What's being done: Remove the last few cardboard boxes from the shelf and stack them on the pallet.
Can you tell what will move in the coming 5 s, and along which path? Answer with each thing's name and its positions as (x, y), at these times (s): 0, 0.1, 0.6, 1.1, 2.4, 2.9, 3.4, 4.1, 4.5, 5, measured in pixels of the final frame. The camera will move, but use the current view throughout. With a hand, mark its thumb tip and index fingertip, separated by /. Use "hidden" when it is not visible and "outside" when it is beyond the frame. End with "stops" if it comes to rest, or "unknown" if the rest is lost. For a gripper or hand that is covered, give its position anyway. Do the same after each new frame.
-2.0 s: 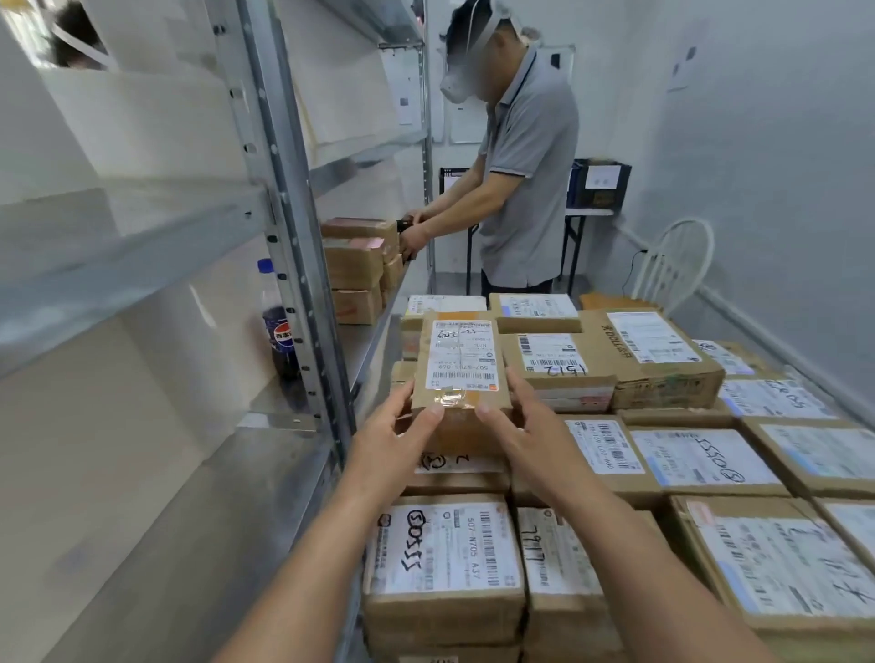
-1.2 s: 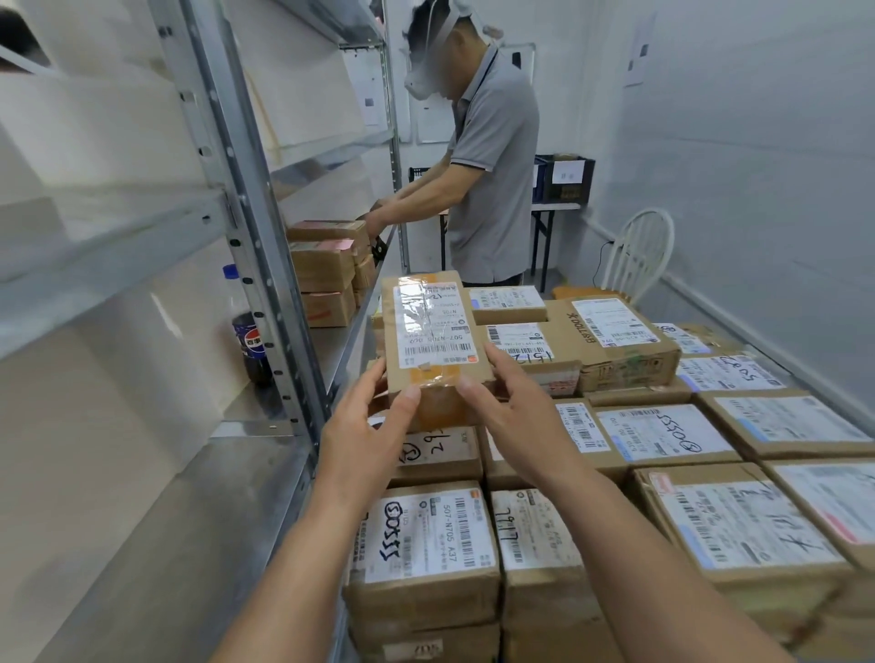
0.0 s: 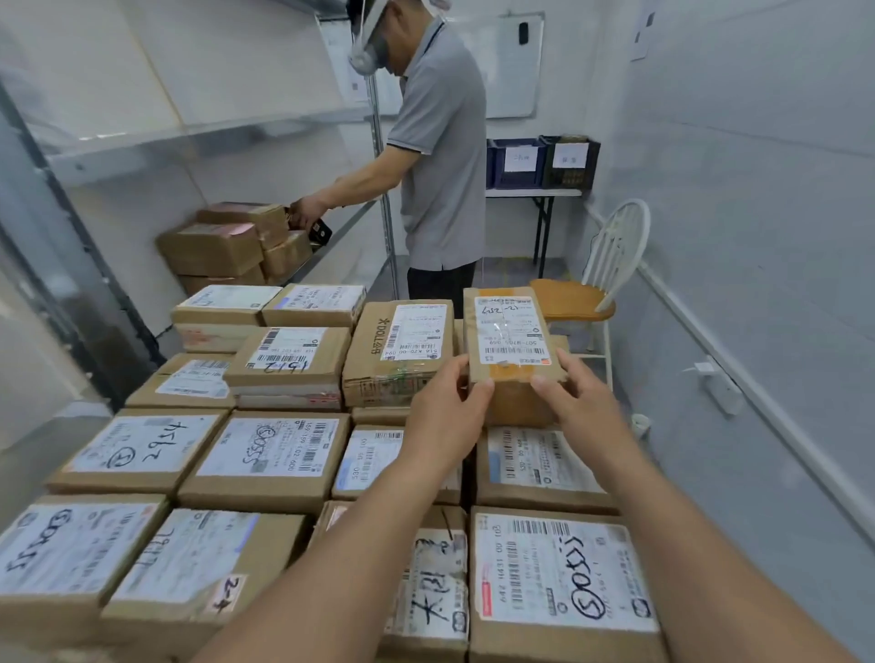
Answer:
left hand: (490, 374)/(486, 354) (485, 374)/(482, 358) (490, 374)/(488, 351) (446, 363)/(436, 328) (309, 339)/(292, 304) (267, 336)/(273, 329) (273, 312)/(276, 297) (257, 319)/(266, 305) (196, 380)/(183, 339) outside
right hand: (531, 373)/(527, 343) (524, 371)/(522, 343) (528, 369)/(531, 342) (507, 359)/(524, 321) (368, 364)/(381, 326) (321, 361)/(337, 353) (330, 311)/(345, 299) (311, 321)/(329, 300) (215, 380)/(226, 346) (65, 651)/(84, 598)

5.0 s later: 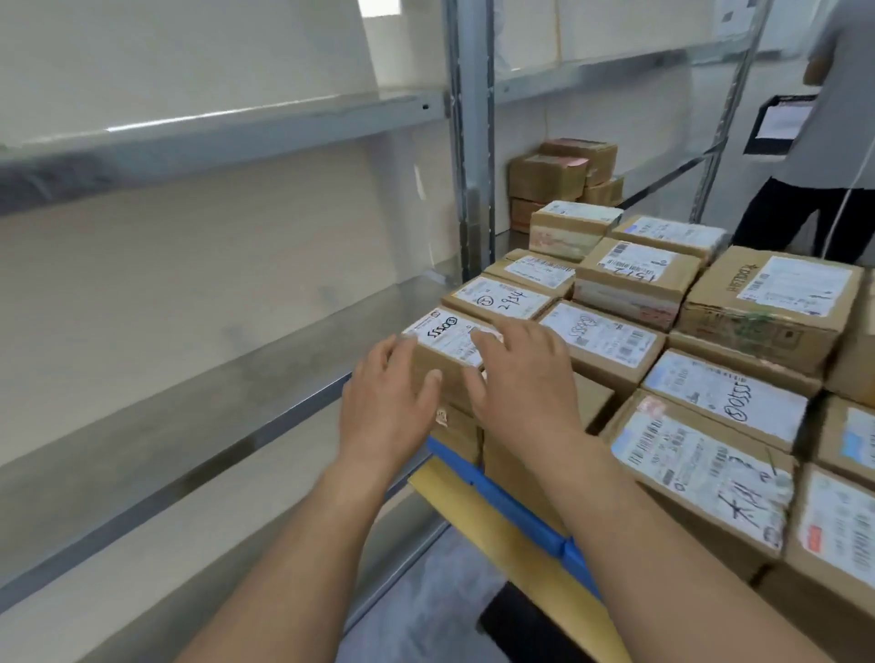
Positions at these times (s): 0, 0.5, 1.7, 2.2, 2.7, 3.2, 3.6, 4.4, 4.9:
left hand: (430, 369)/(413, 331) (188, 461)/(151, 418) outside outside outside unknown
right hand: (474, 381)/(484, 360) (215, 467)/(250, 436) outside outside outside outside outside outside outside

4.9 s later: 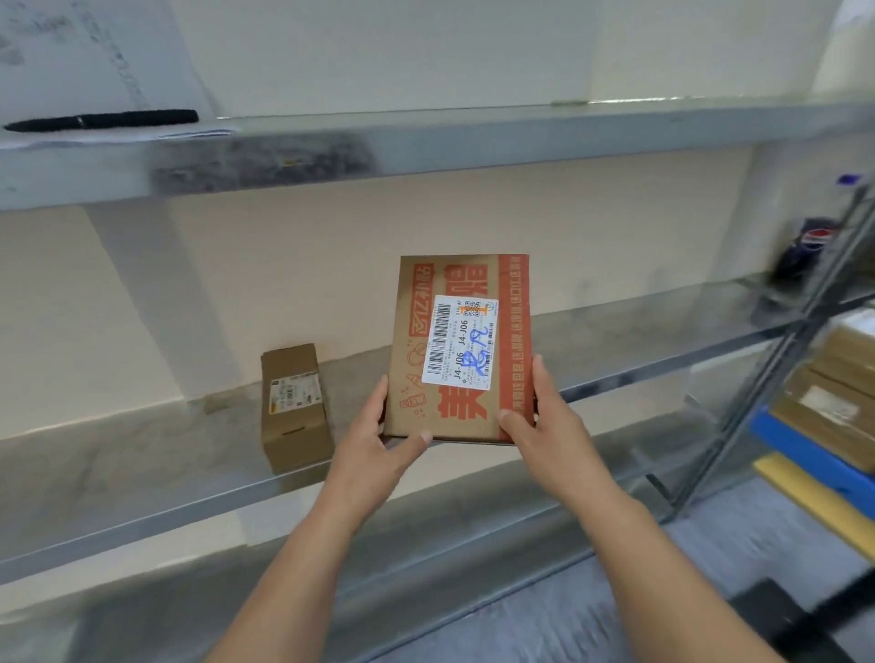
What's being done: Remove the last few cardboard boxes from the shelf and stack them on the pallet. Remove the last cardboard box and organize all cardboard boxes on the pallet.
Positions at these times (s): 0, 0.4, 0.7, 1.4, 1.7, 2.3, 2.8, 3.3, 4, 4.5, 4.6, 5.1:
cardboard box with red print: (459, 346) (613, 334) (712, 300) outside outside outside outside outside outside stops
left hand: (430, 432)/(407, 371) (573, 406)/(551, 340) (658, 360)/(661, 304) (811, 295)/(817, 254) outside outside outside outside outside (760, 335)/(720, 313) (721, 337)/(682, 314) (531, 330)/(498, 309)
right hand: (503, 408)/(532, 343) (648, 397)/(678, 340) (743, 358)/(781, 315) outside outside outside outside outside outside (765, 334)/(765, 330) (720, 343)/(733, 328) (545, 347)/(561, 314)

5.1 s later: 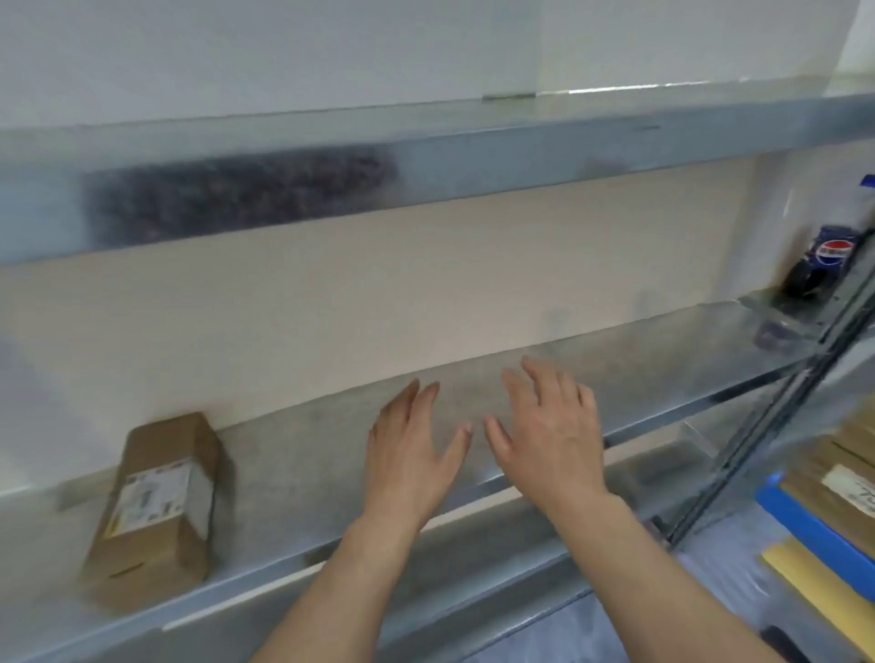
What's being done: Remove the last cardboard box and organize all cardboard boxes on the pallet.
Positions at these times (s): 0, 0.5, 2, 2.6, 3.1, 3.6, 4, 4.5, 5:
narrow brown box with white and yellow label: (155, 506) (155, 506) (374, 433) (799, 459) outside outside outside outside outside
left hand: (469, 417)/(433, 379) (231, 468)/(201, 434) (345, 509)/(339, 442) (734, 540)/(759, 442) outside outside outside outside outside
right hand: (493, 433)/(516, 386) (270, 465)/(305, 426) (394, 498)/(392, 442) (831, 561)/(836, 465) outside outside outside outside outside

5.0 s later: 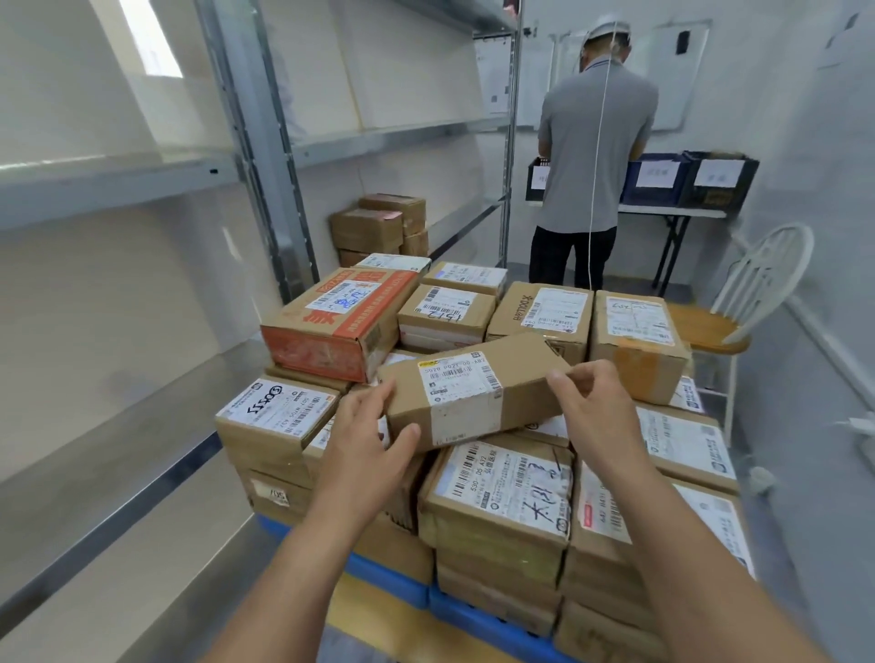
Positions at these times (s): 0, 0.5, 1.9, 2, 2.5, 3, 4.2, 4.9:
narrow brown box with white and yellow label: (472, 388) (475, 356) (457, 356) stops
left hand: (412, 418)/(394, 369) (407, 348)/(414, 320) (451, 504)/(454, 431) (452, 505)/(457, 431) (484, 518)/(471, 446) (539, 494)/(515, 434) (645, 455)/(635, 422) (756, 477)/(683, 432)
right hand: (554, 366)/(564, 370) (528, 377)/(544, 356) (494, 517)/(506, 458) (494, 518)/(507, 458) (649, 574)/(680, 483) (673, 513)/(693, 453) (708, 442)/(701, 432) (699, 475)/(688, 472)

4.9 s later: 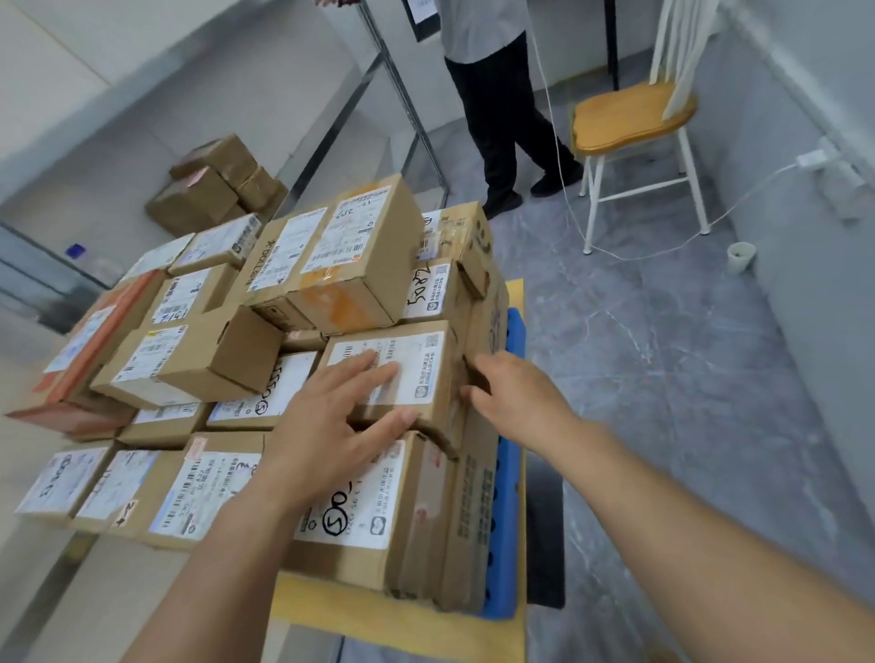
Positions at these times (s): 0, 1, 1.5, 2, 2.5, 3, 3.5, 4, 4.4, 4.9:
flat cardboard box with black printed text: (468, 519) (468, 519) (468, 519) (468, 519) (468, 519) (468, 519) (468, 519) (468, 519) (468, 519) (438, 506)
flat cardboard box with black handwriting: (488, 321) (488, 321) (488, 321) (488, 321) (488, 321) (488, 321) (488, 321) (488, 321) (488, 321) (490, 342)
left hand: (410, 412)/(399, 357) (477, 282)/(450, 243) (490, 279)/(459, 241) (485, 274)/(460, 239) (471, 256)/(455, 217) (335, 433)/(308, 412) (388, 408)/(354, 400) (392, 547)/(311, 607) (417, 555)/(376, 588) (475, 547)/(419, 583)
right hand: (460, 381)/(466, 375) (482, 207)/(486, 195) (474, 214)/(472, 206) (470, 242)/(471, 251) (472, 238)/(475, 241) (466, 237)/(467, 245) (474, 220)/(463, 247) (471, 234)/(458, 252) (473, 234)/(461, 252) (477, 269)/(468, 265)

